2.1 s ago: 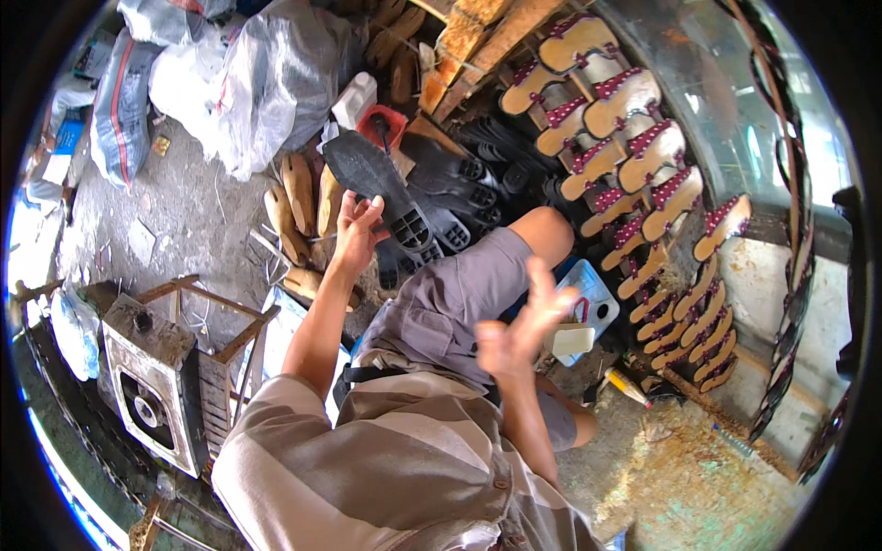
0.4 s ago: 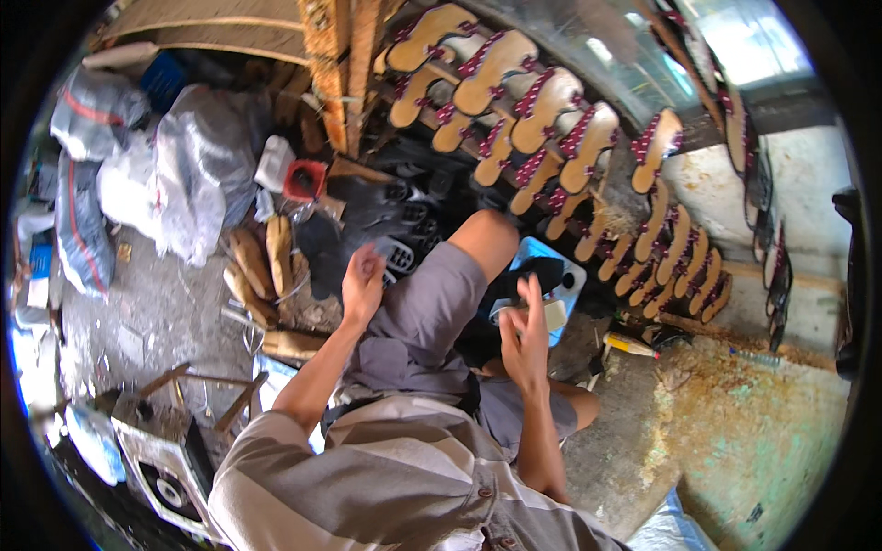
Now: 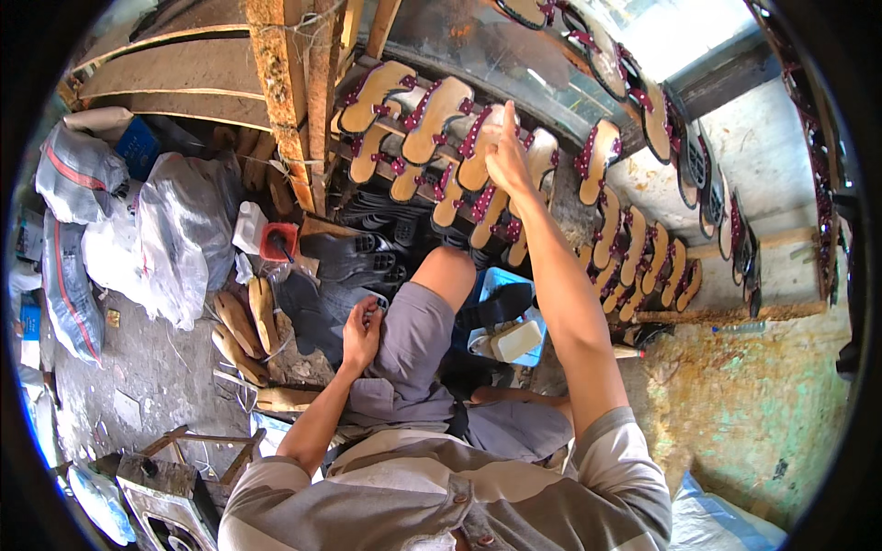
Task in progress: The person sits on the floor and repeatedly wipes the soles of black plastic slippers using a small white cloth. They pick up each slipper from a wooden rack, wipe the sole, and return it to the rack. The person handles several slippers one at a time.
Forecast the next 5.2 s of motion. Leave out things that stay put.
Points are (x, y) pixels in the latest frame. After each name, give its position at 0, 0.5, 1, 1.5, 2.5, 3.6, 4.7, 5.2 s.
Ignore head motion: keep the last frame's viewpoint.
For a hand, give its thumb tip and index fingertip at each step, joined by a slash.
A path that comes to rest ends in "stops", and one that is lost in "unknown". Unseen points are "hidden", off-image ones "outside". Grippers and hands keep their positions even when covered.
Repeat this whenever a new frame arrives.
black rubber slipper sole: hidden hidden hidden hidden hidden hidden (326, 284) (541, 264)
left hand: (377, 311)/(371, 298) (374, 311)/(369, 301) (374, 300)/(371, 295) (459, 175)/(459, 172) (292, 347)/(290, 351) (336, 278)/(334, 280) (350, 319)/(347, 279) (534, 252)/(559, 249)
right hand: (491, 150)/(510, 104) (482, 160)/(494, 114) (465, 189)/(481, 144) (473, 208)/(501, 165) (496, 292)/(514, 257) (517, 357)/(532, 330) (503, 346)/(511, 344) (592, 323)/(570, 298)

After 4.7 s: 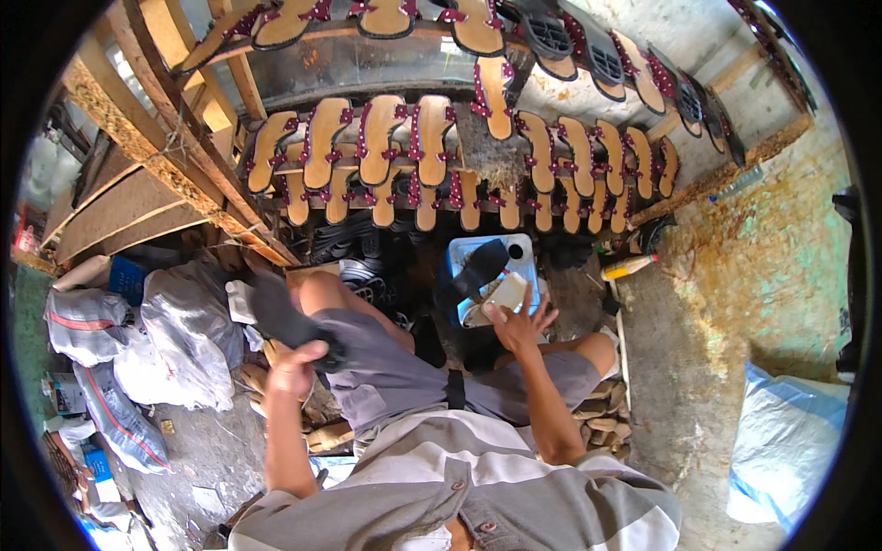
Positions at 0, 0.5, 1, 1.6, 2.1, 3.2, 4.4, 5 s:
black rubber slipper sole: (287, 320) (430, 218) (445, 198) (435, 340) (449, 327) (443, 303) (478, 322) (460, 272)
left hand: (314, 340)/(305, 308) (409, 212)/(447, 196) (414, 179)/(457, 154) (426, 295)/(465, 261) (445, 293)/(464, 237) (452, 301)/(444, 278) (482, 344)/(482, 280) (473, 284)/(455, 233)
right hand: (492, 309)/(505, 304) (539, 249)/(507, 235) (508, 270)/(478, 252) (487, 278)/(477, 248) (508, 285)/(493, 255) (480, 319)/(506, 288) (535, 300)/(498, 285) (520, 333)/(491, 317)

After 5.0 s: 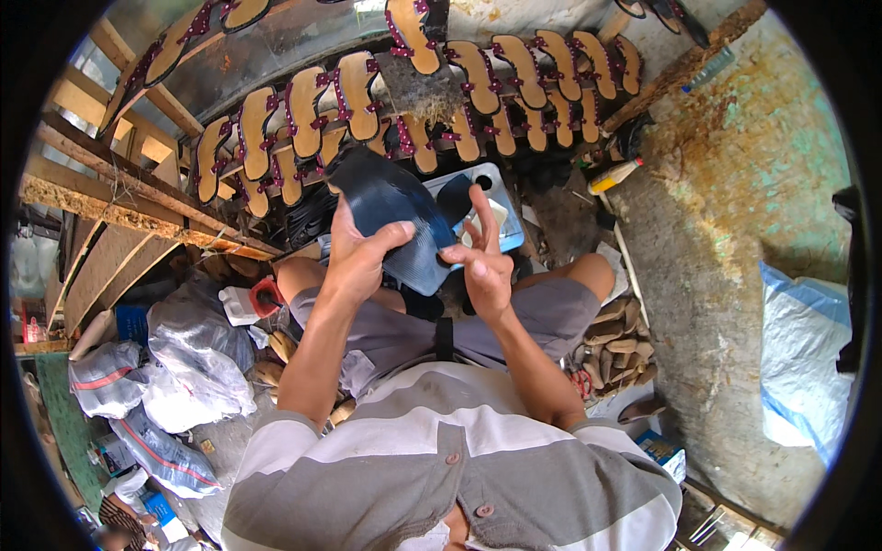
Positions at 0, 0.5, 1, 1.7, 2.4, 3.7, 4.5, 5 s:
black rubber slipper sole: (393, 216) (335, 241) (388, 283) (418, 252) (370, 239) (405, 268) (397, 272) (391, 229)
left hand: (408, 225)/(380, 179) (407, 247)/(360, 214) (346, 247)/(399, 221) (375, 218)/(412, 205) (339, 206)/(362, 182) (383, 215)/(408, 196) (379, 219)/(409, 203) (351, 213)/(347, 179)
right hand: (473, 266)/(440, 256) (446, 254)/(459, 205) (427, 225)/(421, 197) (464, 258)/(435, 231) (461, 225)/(464, 223) (415, 292)/(403, 254) (429, 236)/(419, 212) (419, 245)/(444, 188)

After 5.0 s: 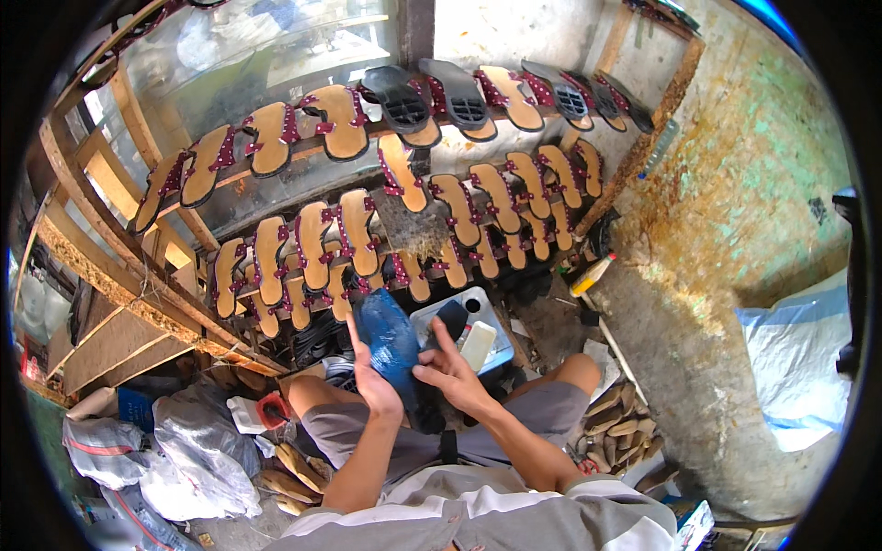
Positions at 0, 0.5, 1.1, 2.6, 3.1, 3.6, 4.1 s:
black rubber slipper sole: (395, 355) (502, 283) outside hidden hidden hidden hidden
left hand: (362, 343)/(356, 313) (344, 379)/(353, 374) (368, 383)/(368, 376) (378, 388)/(376, 381) (324, 391)/(320, 380) (368, 471)/(372, 471) (354, 416)/(355, 425)
right hand: (420, 368)/(438, 318) (531, 317)/(559, 246) outside (389, 235)/(344, 165) (493, 400)/(497, 389) (482, 371)/(491, 355) (475, 390)/(481, 374)

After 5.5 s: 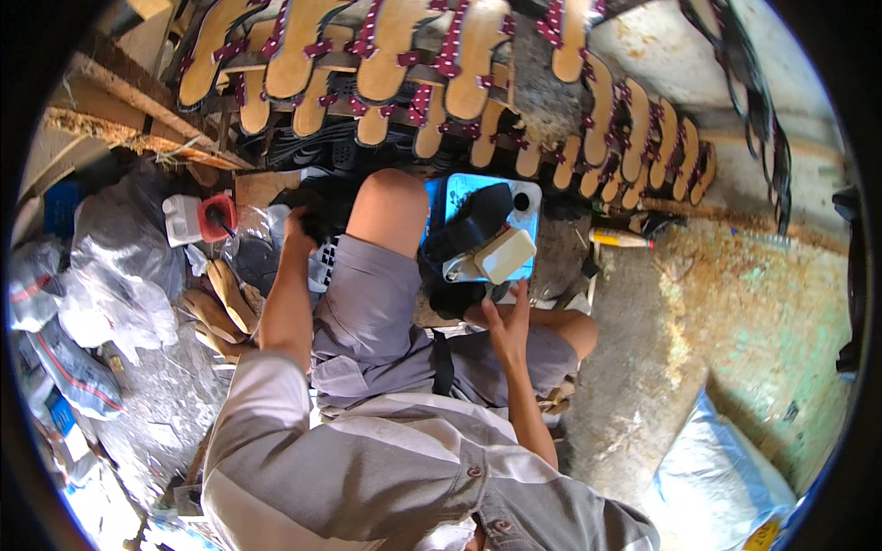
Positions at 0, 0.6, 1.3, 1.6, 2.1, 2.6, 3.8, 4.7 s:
black rubber slipper sole: (317, 220) (341, 246) (474, 216) (469, 232) (334, 266) (353, 278) (372, 275) (447, 265)
left hand: (301, 208)/(309, 209) (364, 298)/(313, 238) (471, 244)/(461, 197) (472, 257)/(448, 213) (321, 248)/(358, 247) (339, 245)/(367, 252) (377, 282)/(371, 260) (421, 240)/(464, 215)
right hand: (484, 301)/(521, 281) (477, 280)/(520, 260) (492, 271)/(531, 259) (491, 267)/(525, 256) (486, 270)/(515, 255) (483, 272)/(507, 258) (549, 445)/(550, 445) (534, 276)/(500, 268)

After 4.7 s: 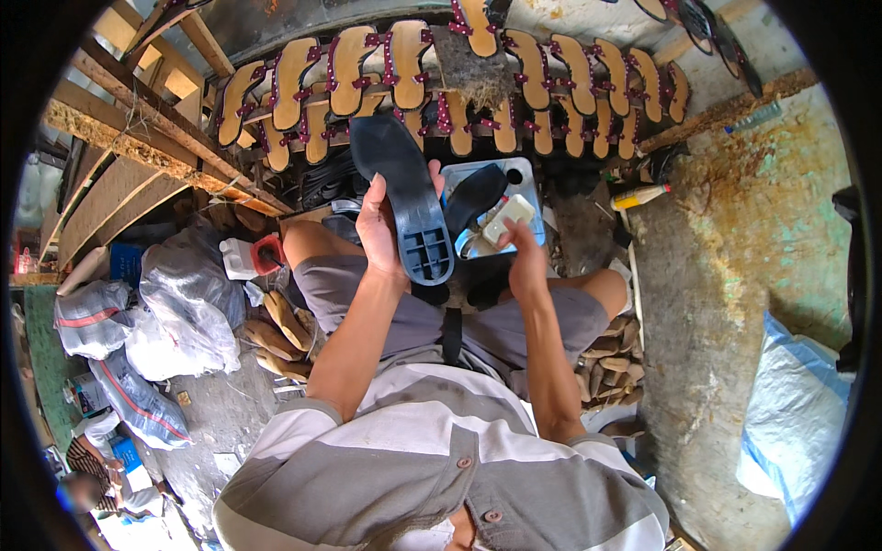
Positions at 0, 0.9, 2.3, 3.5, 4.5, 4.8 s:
black rubber slipper sole: (405, 197) (363, 252) (397, 273) (437, 286) (355, 258) (380, 247)
left hand: (375, 177)/(410, 159) (332, 185)/(403, 163) (375, 242)/(414, 184) (436, 284)/(436, 238) (365, 262)/(338, 214) (385, 254)/(369, 198)
right hand: (520, 218)/(491, 223) (450, 228)/(468, 169) (413, 254)/(435, 198) (475, 251)/(449, 243) (430, 256)/(398, 251) (441, 249)/(403, 247)

